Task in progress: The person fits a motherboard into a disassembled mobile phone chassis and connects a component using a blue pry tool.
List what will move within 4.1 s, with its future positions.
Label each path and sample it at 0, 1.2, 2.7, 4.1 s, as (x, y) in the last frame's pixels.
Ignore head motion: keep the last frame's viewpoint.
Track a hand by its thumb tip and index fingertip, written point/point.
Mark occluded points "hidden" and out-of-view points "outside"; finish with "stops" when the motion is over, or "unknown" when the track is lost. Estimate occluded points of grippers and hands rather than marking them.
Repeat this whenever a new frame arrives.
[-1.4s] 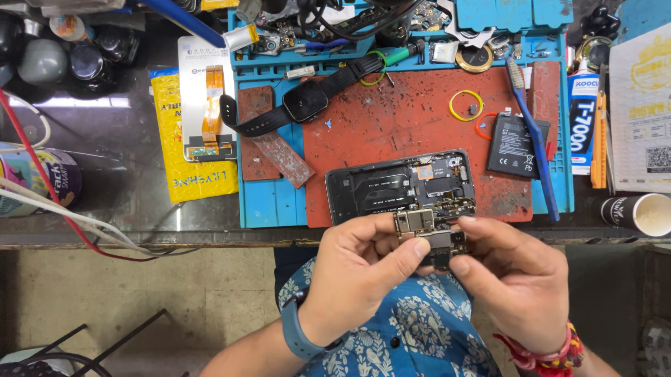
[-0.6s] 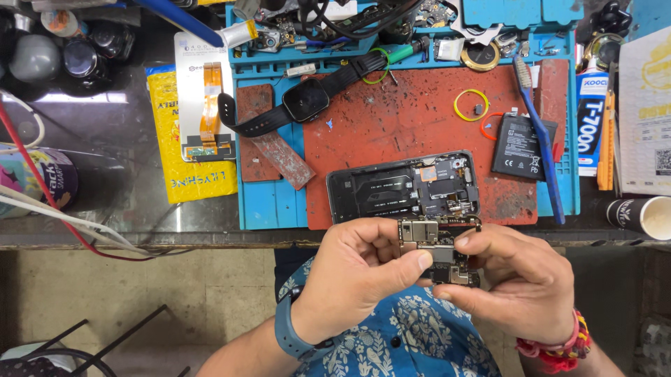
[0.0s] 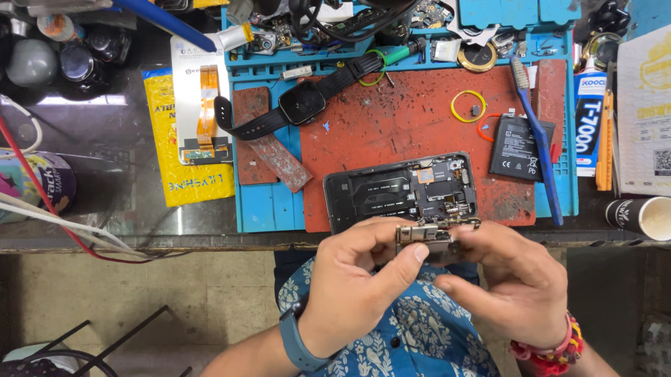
phone motherboard: (435, 237) (461, 194) (447, 196) (441, 188)
left hand: (419, 254)/(424, 233) (408, 231)/(392, 170) (400, 240)/(391, 178) (401, 241)/(403, 189)
right hand: (443, 286)/(458, 230) (507, 226)/(506, 208) (487, 227)/(484, 209) (470, 220)/(479, 195)

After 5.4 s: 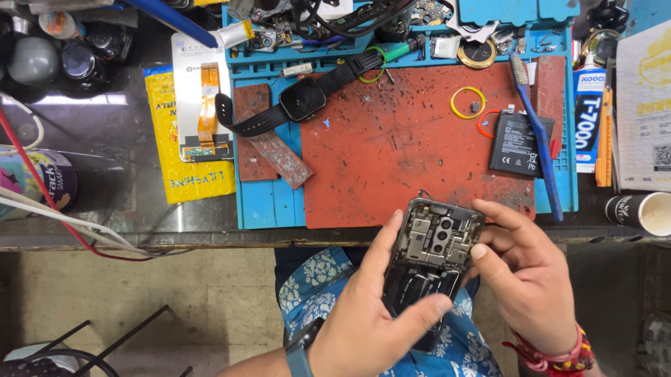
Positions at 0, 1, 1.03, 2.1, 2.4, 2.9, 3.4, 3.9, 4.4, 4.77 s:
phone motherboard: (438, 237) (425, 255) (425, 255) (427, 255) (428, 254) (422, 253) stops
open black phone chassis: (428, 274) (418, 289) stops
left hand: (440, 307)/(399, 217) (421, 300)/(421, 251) (421, 301)/(421, 249) (425, 314)/(423, 236) (425, 314)/(429, 242) (413, 282)/(417, 251) (410, 278)/(417, 250) stops
right hand: (478, 251)/(477, 206) (438, 290)/(447, 249) (437, 290)/(447, 248) (430, 286)/(430, 250) (428, 283)/(428, 250) (426, 281)/(429, 261) (465, 280)/(477, 254) (440, 297)/(447, 286) (461, 285)/(463, 273) (452, 279)/(454, 261)

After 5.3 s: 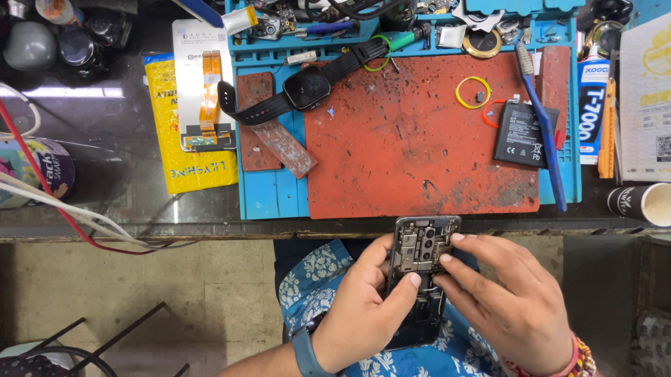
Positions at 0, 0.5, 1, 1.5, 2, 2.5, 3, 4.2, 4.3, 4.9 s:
phone motherboard: (426, 246) (426, 246) (429, 248) (429, 247) (431, 247) (431, 248) (430, 250) (429, 263) (429, 261) (431, 258)
left hand: (416, 278)/(418, 241) (417, 283)/(419, 243) (420, 285)/(424, 245) (419, 283)/(424, 240) (420, 289)/(425, 238) (419, 289)/(421, 237) (418, 289)/(419, 232) (420, 302)/(414, 223) (422, 301)/(417, 224) (420, 297)/(419, 226)
right hand: (442, 281)/(448, 256) (443, 272)/(451, 259) (449, 274)/(454, 256) (443, 276)/(446, 251) (438, 280)/(448, 253) (444, 277)/(447, 259) (441, 281)/(444, 255) (433, 290)/(449, 276) (437, 285)/(450, 271) (437, 282)/(450, 266)

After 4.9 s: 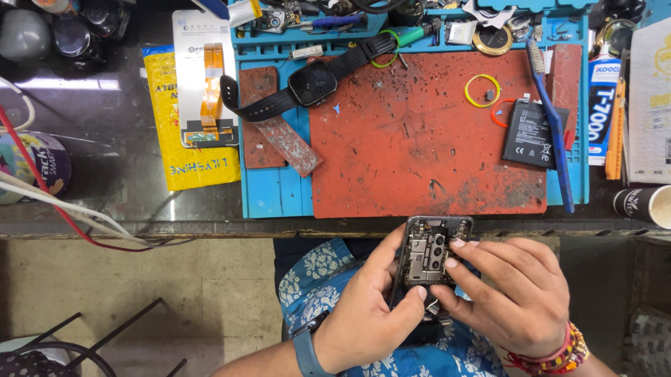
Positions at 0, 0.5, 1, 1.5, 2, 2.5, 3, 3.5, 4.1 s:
right hand: (440, 279)/(453, 264) (443, 284)/(454, 269) (438, 283)/(452, 273) (437, 286)/(455, 279) (440, 286)/(451, 279) (442, 282)/(453, 278) (442, 281)/(451, 273) (440, 277)/(447, 272) (437, 281)/(443, 270)

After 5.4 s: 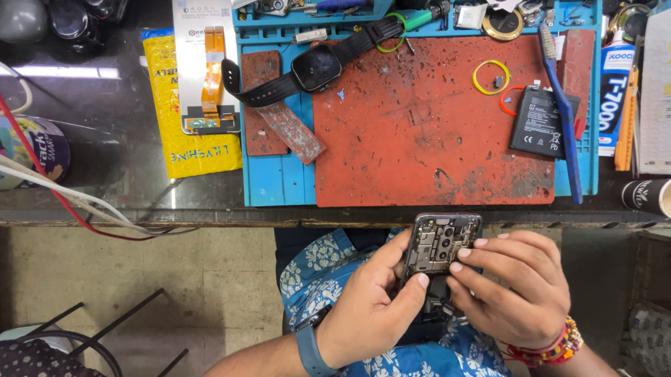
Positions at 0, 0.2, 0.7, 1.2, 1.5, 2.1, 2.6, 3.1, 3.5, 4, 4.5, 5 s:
phone motherboard: (443, 247) (444, 248) (443, 246) (448, 250) (446, 248) (443, 248) (447, 252) (442, 251) (437, 248) (433, 245) (417, 230) (398, 214)
open black phone chassis: (434, 281) (434, 281) (435, 279) (440, 282) (438, 281) (436, 282) (439, 283) (435, 284) (431, 282) (428, 280) (417, 268) (410, 249)
left hand: (424, 283)/(436, 230) (426, 283)/(437, 234) (422, 279)/(435, 228) (429, 282)/(444, 236) (428, 273)/(446, 247) (422, 262)/(438, 255) (427, 271)/(438, 263) (436, 276)/(442, 257) (430, 272)/(434, 254) (425, 266)/(431, 252) (413, 254)/(418, 238) (401, 249)/(403, 221)
right hand: (451, 273)/(456, 268) (452, 263)/(462, 256) (474, 250)/(508, 201) (459, 269)/(450, 242) (457, 269)/(450, 240) (457, 270)/(451, 242) (451, 269)/(450, 237) (451, 269)/(447, 240) (455, 269)/(443, 239) (470, 262)/(446, 238) (454, 267)/(451, 225) (436, 253)/(452, 237)

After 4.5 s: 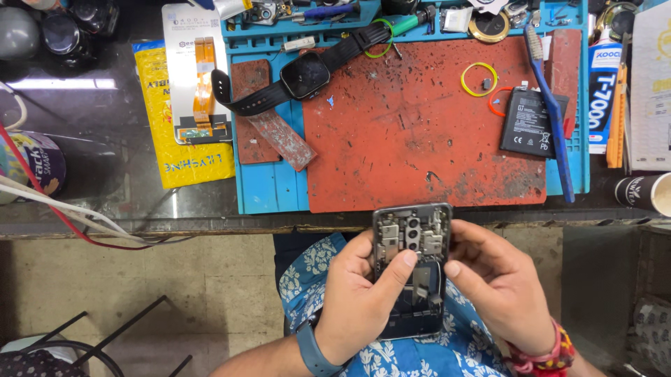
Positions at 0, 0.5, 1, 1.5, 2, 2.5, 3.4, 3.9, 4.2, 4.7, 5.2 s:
phone motherboard: (412, 234) (392, 218) (362, 170) (369, 144) (359, 147) (359, 147) hidden hidden hidden hidden hidden
open black phone chassis: (412, 271) (404, 252) (392, 209) (397, 183) (424, 204) stops
blue toothbrush: (554, 112) (554, 112) (554, 112) (562, 112) (573, 106) (537, 96) (526, 105) stops
left hand: (408, 257)/(413, 241) (395, 252)/(397, 225) (372, 218)/(358, 164) (377, 205)/(328, 142) (367, 226)/(320, 161) (365, 207)/(376, 175) (398, 170)/(399, 154) (409, 173)/(399, 172) (405, 174)/(399, 177) (401, 177)/(399, 178) (402, 175)/(406, 173)
right hand: (450, 269)/(446, 227) (431, 256)/(447, 240) (523, 213)/(538, 202) (557, 183)/(575, 178) (549, 179)/(574, 161) (548, 173)/(566, 158) (529, 170)/(543, 160) stops

